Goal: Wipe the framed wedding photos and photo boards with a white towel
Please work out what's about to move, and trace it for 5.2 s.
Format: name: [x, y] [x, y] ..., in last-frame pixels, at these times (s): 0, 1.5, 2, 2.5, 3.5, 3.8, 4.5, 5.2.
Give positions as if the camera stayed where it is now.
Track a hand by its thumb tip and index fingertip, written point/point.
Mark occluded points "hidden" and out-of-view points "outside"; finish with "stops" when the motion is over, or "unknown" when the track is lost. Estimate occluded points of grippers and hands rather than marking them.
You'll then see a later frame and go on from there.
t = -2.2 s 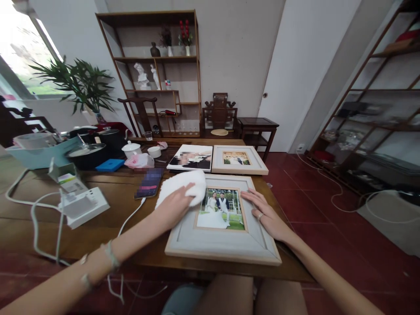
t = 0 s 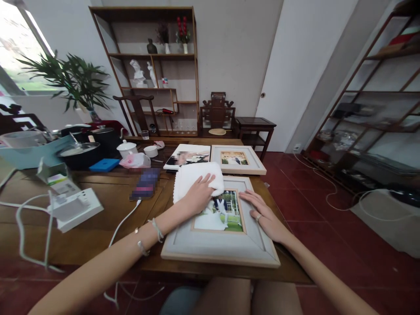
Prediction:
white towel: [198, 181] [218, 231] [225, 179] [220, 181] [176, 150] [184, 180] [176, 238] [184, 193]
left hand: [211, 195]/[215, 191] [236, 265]/[238, 258] [238, 194]/[240, 190] [232, 198]/[235, 193] [180, 167]/[184, 167] [193, 195]/[197, 193] [187, 268]/[193, 263] [193, 206]/[199, 205]

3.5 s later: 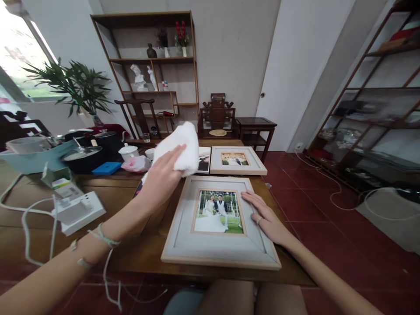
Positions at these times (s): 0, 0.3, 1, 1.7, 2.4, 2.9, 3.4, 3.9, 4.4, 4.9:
white towel: [176, 152] [185, 182] [177, 240] [185, 195] [188, 188] [179, 226] [188, 189] [187, 230] [198, 184] [203, 236]
left hand: [179, 170]/[184, 169] [193, 196]/[198, 194] [188, 271]/[194, 265] [193, 208]/[200, 206] [198, 202]/[202, 198] [188, 255]/[196, 248] [195, 203]/[202, 200] [202, 258]/[205, 252] [211, 201]/[216, 193] [213, 269]/[220, 256]
right hand: [253, 215]/[241, 196] [254, 217]/[241, 197] [255, 215]/[240, 198] [248, 207]/[238, 197] [249, 210]/[238, 197] stops

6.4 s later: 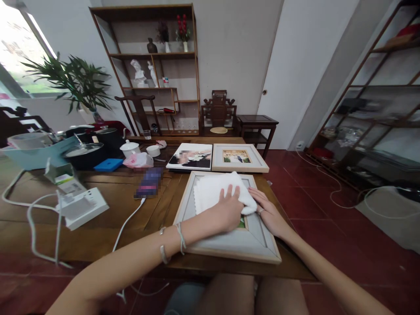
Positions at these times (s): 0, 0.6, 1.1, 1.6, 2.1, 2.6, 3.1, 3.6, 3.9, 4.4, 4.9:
white towel: [223, 194] [217, 201] [226, 176] [191, 176] [187, 181] [185, 213] [188, 189] [184, 209] [193, 176] [177, 230] [192, 177]
left hand: [235, 213]/[240, 207] [225, 193]/[228, 194] [230, 191]/[234, 191] [197, 192]/[204, 188] [190, 191]/[198, 191] [190, 237]/[199, 233] [191, 203]/[198, 204] [192, 229]/[197, 226] [200, 188]/[203, 185] [189, 257]/[196, 245] [198, 191]/[204, 187]

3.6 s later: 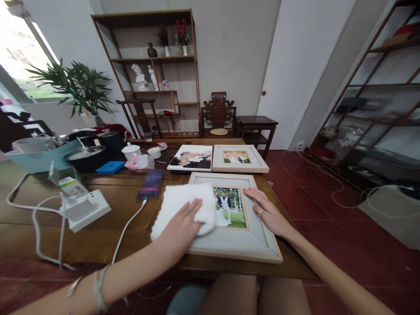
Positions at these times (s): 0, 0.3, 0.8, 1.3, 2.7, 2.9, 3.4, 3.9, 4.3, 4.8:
white towel: [186, 210] [193, 177] [179, 231] [193, 178] [194, 201] [195, 238] [204, 180] [203, 232] [208, 191] [219, 222]
left hand: [193, 229]/[198, 226] [201, 189]/[204, 186] [191, 258]/[198, 245] [199, 192]/[205, 188] [200, 220]/[208, 217] [205, 273]/[215, 259] [211, 193]/[220, 189] [212, 268]/[220, 252] [217, 204]/[224, 200] [234, 250]/[236, 237]

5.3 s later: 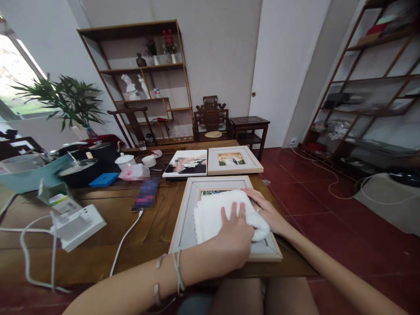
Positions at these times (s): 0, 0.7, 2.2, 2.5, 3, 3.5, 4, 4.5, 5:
white towel: [228, 216] [221, 183] [188, 212] [190, 207] [189, 208] [189, 205] [190, 234] [196, 197] [196, 238]
left hand: [245, 245]/[247, 232] [228, 197]/[235, 194] [191, 230]/[197, 228] [195, 224]/[203, 218] [193, 224]/[201, 221] [193, 222]/[202, 214] [197, 268]/[207, 247] [206, 212]/[214, 203] [208, 274]/[218, 256]

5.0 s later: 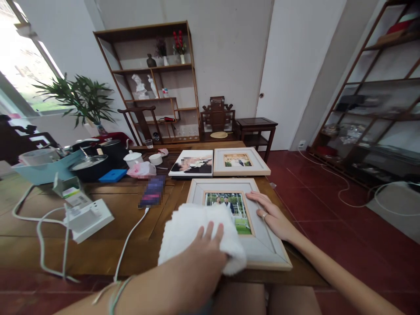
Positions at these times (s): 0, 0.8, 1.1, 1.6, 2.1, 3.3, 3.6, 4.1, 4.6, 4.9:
white towel: [201, 237] [215, 207] [241, 248] [229, 185] [197, 186] [231, 206] [234, 231] [204, 177] [195, 186] [190, 205]
left hand: [213, 275]/[223, 257] [230, 228]/[233, 222] [267, 290]/[268, 272] [241, 201]/[248, 194] [207, 199]/[213, 195] [247, 228]/[247, 219] [250, 268]/[251, 258] [203, 193]/[208, 192] [199, 200]/[206, 196] [190, 221]/[200, 222]

